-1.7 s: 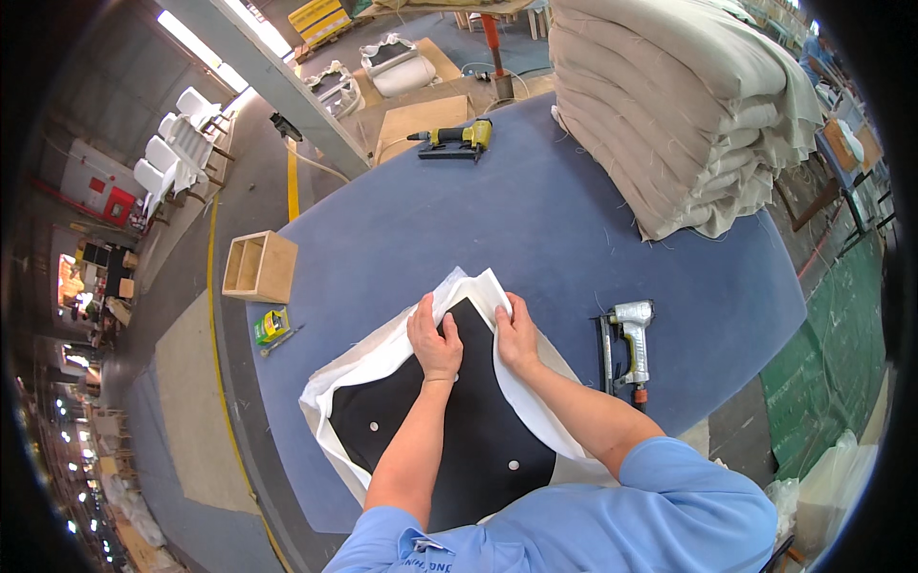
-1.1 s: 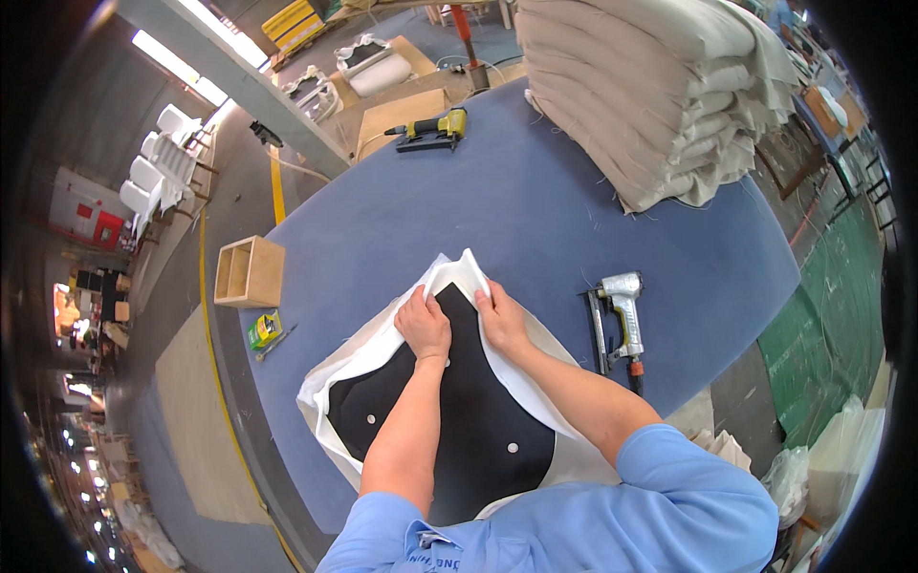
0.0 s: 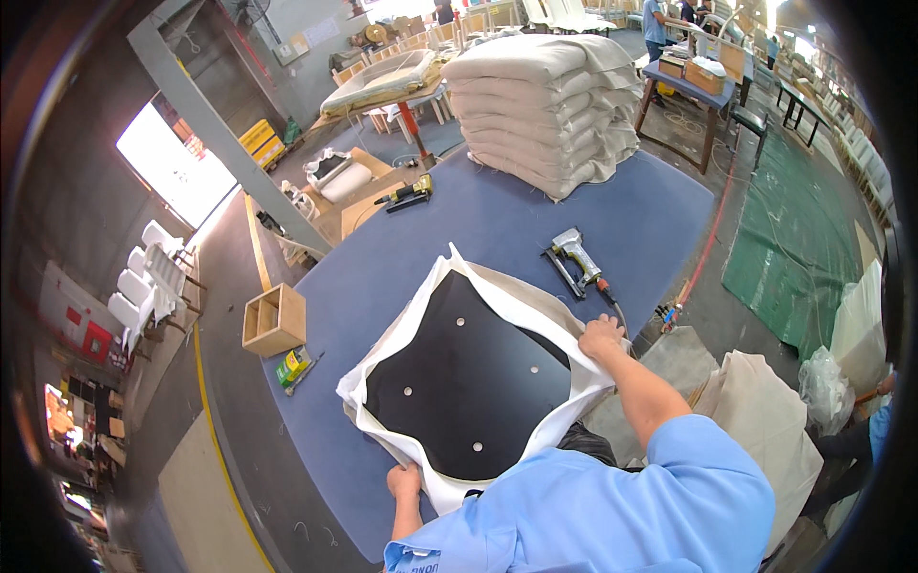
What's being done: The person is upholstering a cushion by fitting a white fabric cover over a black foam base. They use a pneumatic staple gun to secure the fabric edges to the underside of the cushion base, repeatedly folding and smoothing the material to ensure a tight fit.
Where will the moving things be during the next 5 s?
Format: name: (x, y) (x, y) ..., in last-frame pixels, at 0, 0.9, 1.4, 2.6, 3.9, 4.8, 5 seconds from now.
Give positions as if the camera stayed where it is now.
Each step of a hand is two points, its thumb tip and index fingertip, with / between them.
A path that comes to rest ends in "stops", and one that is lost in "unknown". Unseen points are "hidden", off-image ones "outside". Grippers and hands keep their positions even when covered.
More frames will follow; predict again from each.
black cushion base with white and beige fabric cover: (466, 375) (475, 395) (475, 401) (474, 407) (474, 411) (474, 404) (477, 404)
left hand: (411, 456)/(408, 465) (404, 460)/(404, 460) (358, 455)/(351, 449) (478, 272)/(477, 274) (481, 273)/(482, 277) stops
right hand: (586, 335)/(594, 331) (620, 376)/(625, 387) (641, 402)/(645, 404) (503, 276)/(505, 273) (514, 275)/(507, 278) (498, 278)/(496, 262) (503, 275)/(505, 261)

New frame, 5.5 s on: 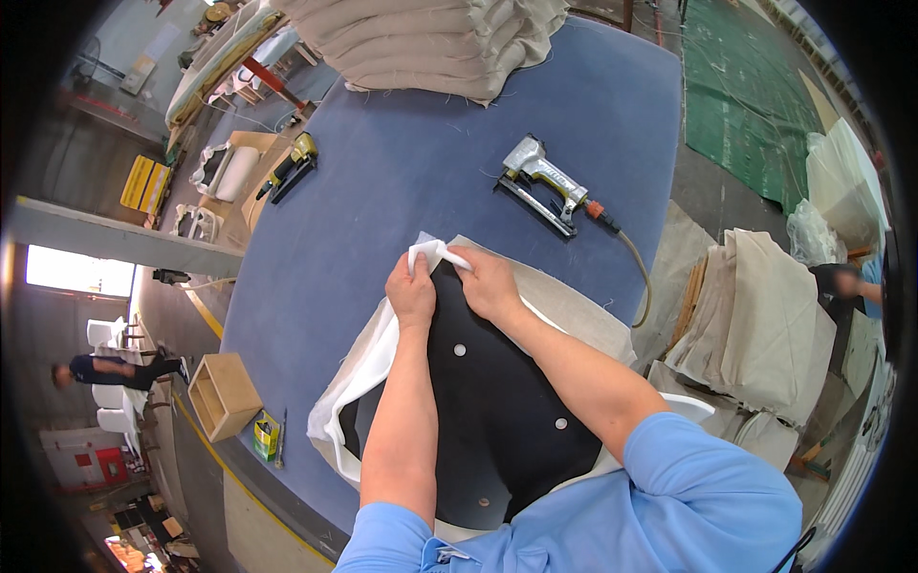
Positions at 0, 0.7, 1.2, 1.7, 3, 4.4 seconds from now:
left hand: (419, 249)/(421, 247) (440, 267)/(438, 253) (454, 283)/(451, 264) (421, 278)/(405, 264) (434, 255)/(429, 251) (418, 251)/(426, 249)
right hand: (458, 265)/(449, 248) (452, 303)/(448, 267) (467, 245)/(455, 237) (477, 237)/(467, 224) (456, 250)/(454, 246) (477, 247)/(474, 245)

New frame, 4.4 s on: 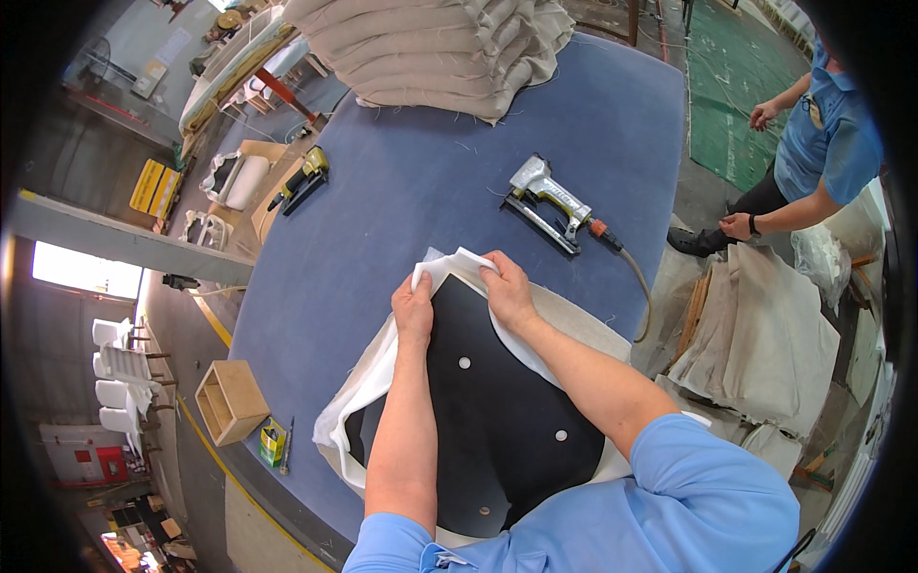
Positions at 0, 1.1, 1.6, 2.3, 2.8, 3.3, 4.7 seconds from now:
black cushion base with white and beige fabric cover: (478, 411) (483, 405) (473, 410) (473, 409) (502, 411) (506, 400) (476, 408)
left hand: (425, 268)/(433, 266) (451, 261)/(447, 255) (430, 272)/(429, 267) (451, 298)/(447, 275) (430, 288)/(412, 259) (437, 276)/(420, 257) (421, 264)/(430, 265)
right hand: (482, 265)/(480, 262) (458, 245)/(466, 240) (483, 284)/(465, 266) (457, 310)/(452, 284) (462, 344)/(446, 297) (511, 393)/(490, 346) (458, 287)/(447, 273)

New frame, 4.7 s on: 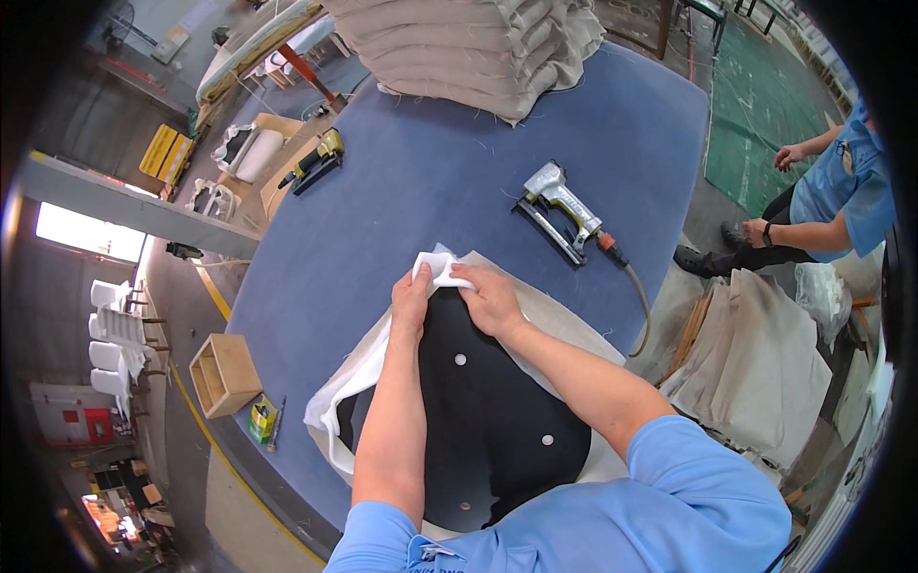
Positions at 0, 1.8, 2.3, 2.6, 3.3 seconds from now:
left hand: (425, 260)/(434, 262) (459, 308)/(450, 285) (420, 283)/(416, 260) (439, 272)/(445, 261) (437, 266)/(443, 266)
right hand: (460, 287)/(451, 272) (496, 249)/(490, 245) (443, 314)/(444, 263) (468, 259)/(466, 252) (470, 282)/(457, 267)

